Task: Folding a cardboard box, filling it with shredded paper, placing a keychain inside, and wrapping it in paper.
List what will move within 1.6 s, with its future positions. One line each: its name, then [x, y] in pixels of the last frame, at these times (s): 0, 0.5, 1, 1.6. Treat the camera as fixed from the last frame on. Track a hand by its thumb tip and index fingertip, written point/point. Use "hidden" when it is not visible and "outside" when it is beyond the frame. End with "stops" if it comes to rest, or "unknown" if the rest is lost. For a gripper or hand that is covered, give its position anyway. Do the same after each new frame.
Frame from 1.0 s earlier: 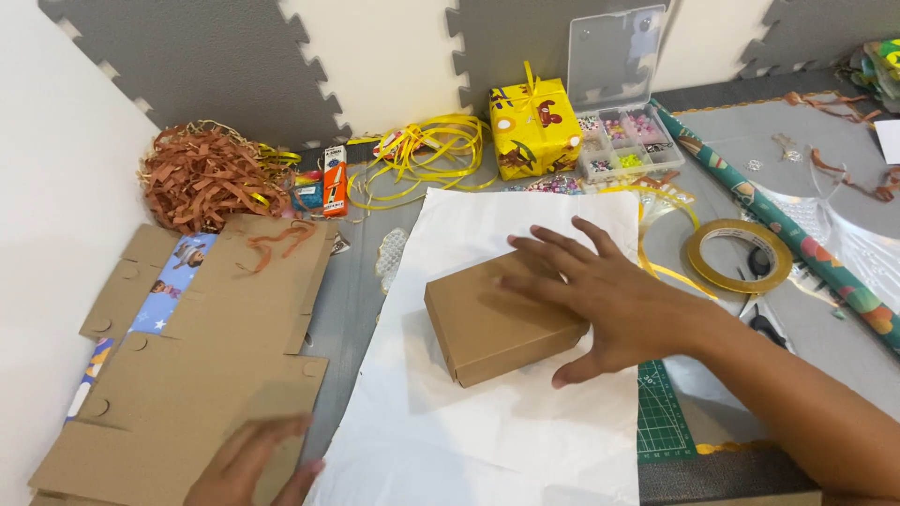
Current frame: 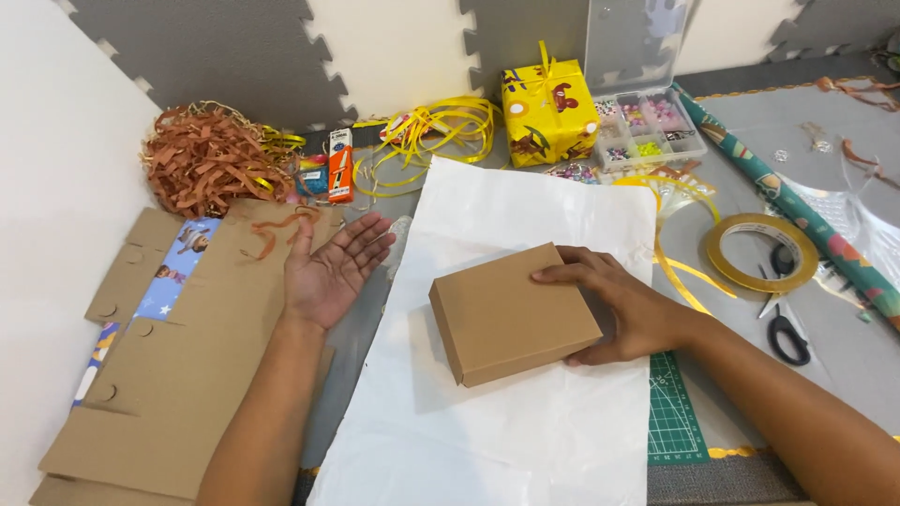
brown cardboard box: [515, 312] [516, 312] [489, 375] [475, 396]
large white paper sheet: [503, 377] [503, 377] [508, 354] [437, 319]
left hand: [297, 219]/[374, 215] [298, 221]/[373, 220] [417, 270]/[419, 263] [334, 262]/[332, 259]
right hand: [576, 366]/[540, 278] [578, 369]/[543, 284] [559, 436]/[511, 334] [546, 453]/[500, 355]

